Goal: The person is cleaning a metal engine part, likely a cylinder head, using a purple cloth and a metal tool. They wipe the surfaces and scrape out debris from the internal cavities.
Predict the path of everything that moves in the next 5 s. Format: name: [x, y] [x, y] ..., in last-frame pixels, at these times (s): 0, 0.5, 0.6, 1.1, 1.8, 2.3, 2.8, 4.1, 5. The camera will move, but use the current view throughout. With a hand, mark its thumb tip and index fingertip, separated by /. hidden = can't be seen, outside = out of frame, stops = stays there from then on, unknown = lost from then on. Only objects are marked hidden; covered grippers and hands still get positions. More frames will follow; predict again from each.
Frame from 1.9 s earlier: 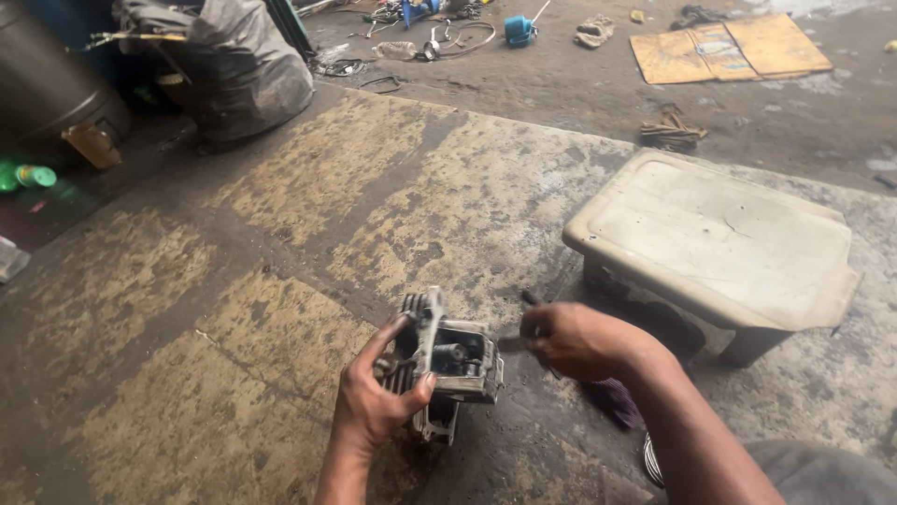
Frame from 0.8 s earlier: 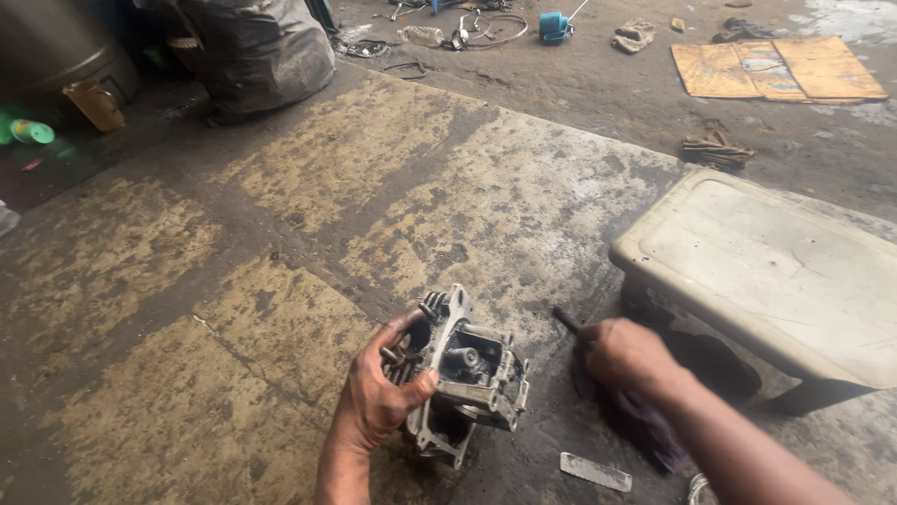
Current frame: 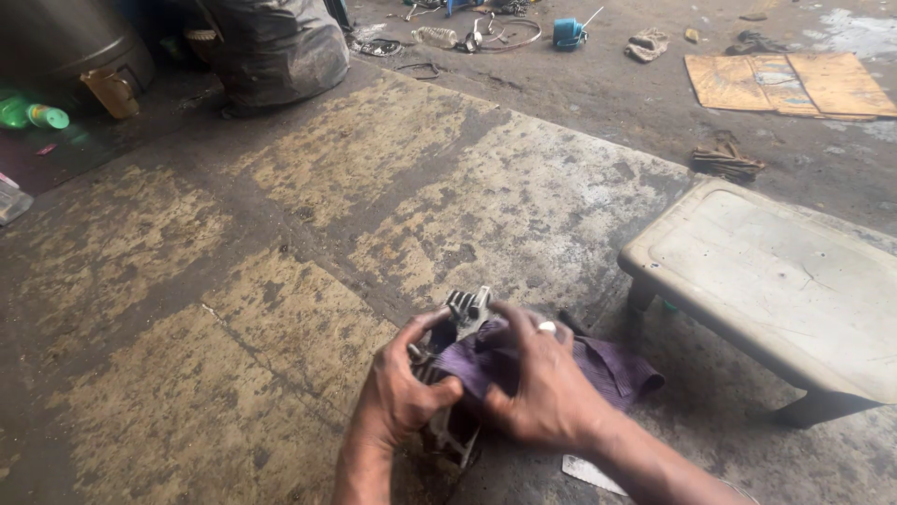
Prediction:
finned metal cylinder head: [457, 351] [467, 353] [480, 355] [446, 344] [469, 362] [451, 349] [468, 365] [461, 352] [466, 361]
purple cloth: [589, 368] [603, 373] [556, 415] [578, 371] [575, 380] [557, 372] [561, 416] [515, 412] [595, 435]
left hand: [469, 381]/[439, 311] [497, 391]/[465, 314] [485, 377]/[454, 309] [458, 352]/[432, 301] [451, 347]/[428, 305] [458, 352]/[429, 308] [444, 349]/[430, 317] [468, 358]/[437, 307] [455, 356]/[434, 304]
right hand: [475, 394]/[496, 307] [502, 369]/[502, 318] [529, 345]/[526, 325] [469, 426]/[462, 333] [591, 338]/[583, 338] [477, 433]/[465, 328] [562, 359]/[561, 362] [490, 493]/[470, 467] [612, 350]/[596, 347]

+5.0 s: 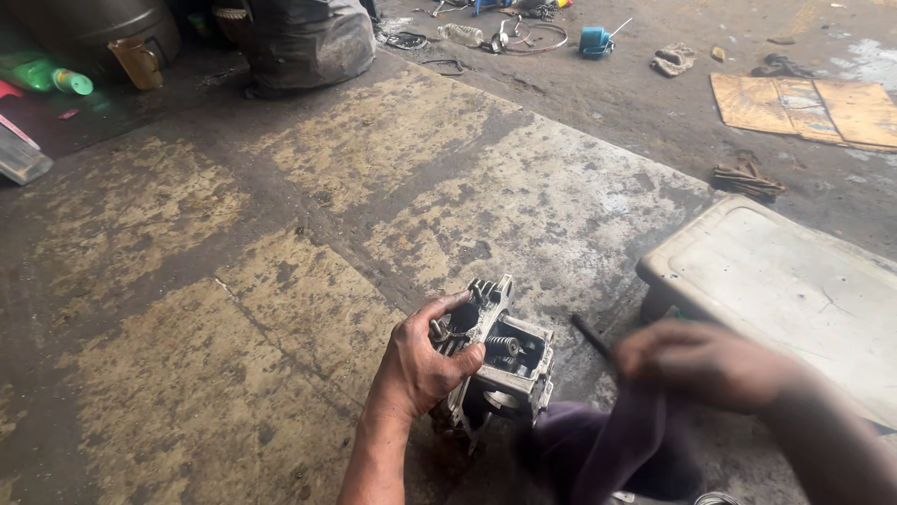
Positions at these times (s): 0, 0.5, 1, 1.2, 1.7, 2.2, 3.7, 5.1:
finned metal cylinder head: [493, 358] [527, 376] [528, 374] [534, 375] [529, 376] [509, 364] [534, 374] [527, 365]
purple cloth: [617, 442] [590, 415] [606, 464] [616, 453] [624, 459] [604, 350] [671, 370] [671, 370]
flat metal scraper blade: [640, 501] [640, 501] [640, 501] [640, 501] [640, 501] [640, 501] [576, 356] [577, 383]
left hand: [486, 351]/[463, 299] [519, 403]/[509, 327] [513, 404]/[507, 327] [510, 403]/[503, 329] [512, 402]/[507, 328] [518, 400]/[506, 310] [549, 403]/[503, 317] [531, 396]/[496, 309]
right hand: [640, 360]/[622, 356] [569, 340]/[569, 323] [574, 387]/[557, 352] [595, 386]/[596, 383] [564, 343]/[560, 359] [532, 394]/[532, 338] [585, 356]/[586, 349] [564, 385]/[556, 362]

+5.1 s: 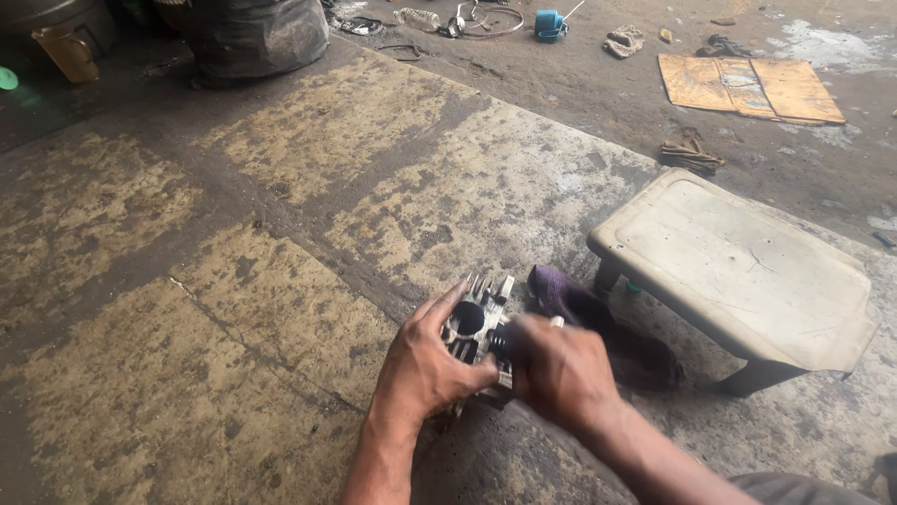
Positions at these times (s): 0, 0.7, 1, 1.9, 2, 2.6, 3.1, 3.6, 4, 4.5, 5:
flat metal scraper blade: [510, 331] [510, 297] [505, 318] [501, 318] [513, 295] [513, 309] [515, 305] [516, 306] [521, 304] [523, 295] [512, 299]
left hand: [487, 362]/[453, 283] [484, 360]/[452, 284] [488, 361]/[453, 283] [487, 360]/[457, 281] [485, 361]/[456, 284] [516, 379]/[447, 275] [496, 372]/[458, 283] [496, 369]/[461, 280] [493, 362]/[457, 278] stops
right hand: [518, 349]/[509, 328] [526, 316]/[519, 319] [509, 337]/[514, 332] [527, 330]/[511, 316] [523, 317]/[517, 311] [525, 315]/[524, 301] [522, 302]/[530, 308] [523, 303]/[523, 324] [522, 304]/[520, 334] [524, 303]/[527, 315] [519, 303]/[524, 325]

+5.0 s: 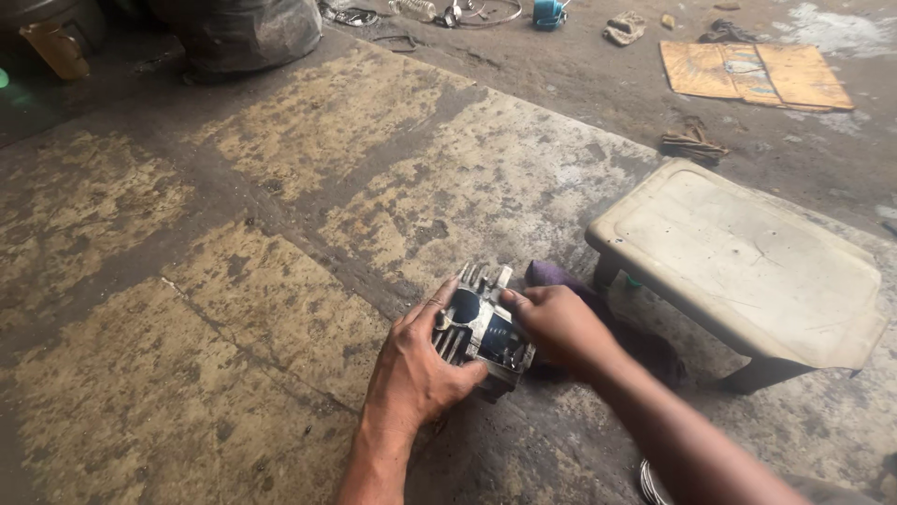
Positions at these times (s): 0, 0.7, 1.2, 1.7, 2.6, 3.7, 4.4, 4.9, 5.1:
finned metal cylinder head: [484, 327] [481, 326] [477, 328] [482, 323] [472, 320] [477, 346] [477, 360] stops
flat metal scraper blade: [498, 297] [499, 303] [494, 299] [500, 299] [497, 285] hidden [470, 330] stops
left hand: [477, 361]/[441, 277] [476, 364]/[442, 283] [475, 359]/[441, 276] [470, 363]/[440, 275] [464, 360]/[436, 274] [450, 377]/[444, 297] [466, 379]/[466, 311] stops
right hand: [510, 299]/[515, 321] [508, 302]/[508, 327] [503, 296]/[510, 313] [499, 292]/[506, 310] [510, 312]/[514, 289] [574, 295]/[549, 280] [491, 322]/[477, 321] [497, 321]/[474, 316] [503, 318]/[478, 316]

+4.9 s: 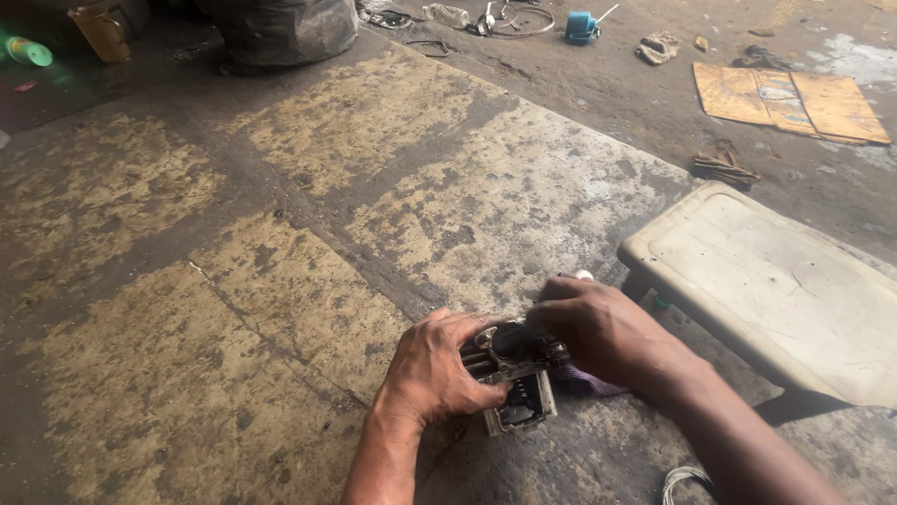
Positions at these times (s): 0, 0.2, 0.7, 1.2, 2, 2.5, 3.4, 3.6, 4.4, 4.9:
flat metal scraper blade: [516, 334] [510, 338] [595, 300] [571, 280] [556, 268] [549, 282] [542, 324] [543, 325] [545, 328] hidden
right hand: [536, 337]/[512, 331] [542, 335]/[517, 330] [617, 298]/[608, 288] [589, 274]/[571, 243] [563, 264]/[543, 230] [565, 253]/[550, 233] [566, 310]/[544, 299] [581, 336]/[572, 320] [557, 342]/[548, 324] [602, 342]/[589, 333]

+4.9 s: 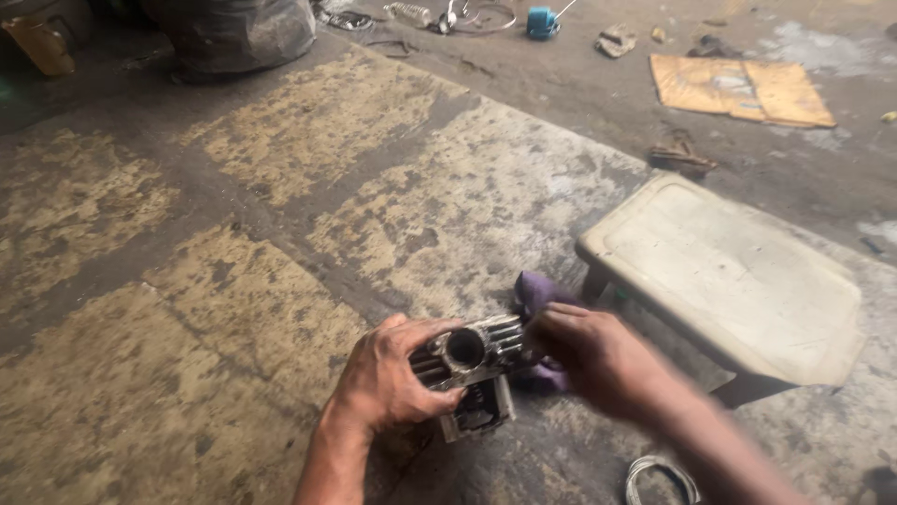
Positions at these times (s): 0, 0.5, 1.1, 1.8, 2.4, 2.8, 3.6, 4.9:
finned metal cylinder head: [471, 373] [468, 369] [470, 379] [486, 346] [480, 345] [479, 346] [477, 339] [478, 338]
flat metal scraper blade: hidden hidden hidden [530, 316] [518, 320] [516, 325] [511, 311] hidden
left hand: [457, 399]/[458, 330] [450, 397]/[450, 330] [459, 394]/[452, 337] [487, 366]/[438, 315] [484, 368]/[438, 316] [483, 367]/[436, 316] [479, 368]/[431, 317] [481, 367]/[440, 321]
right hand: [550, 339]/[537, 331] [537, 340]/[528, 339] [546, 309]/[544, 319] [540, 311]/[539, 298] [528, 315]/[527, 310] [521, 321]/[526, 318] [518, 320]/[519, 311] [519, 337]/[522, 333]

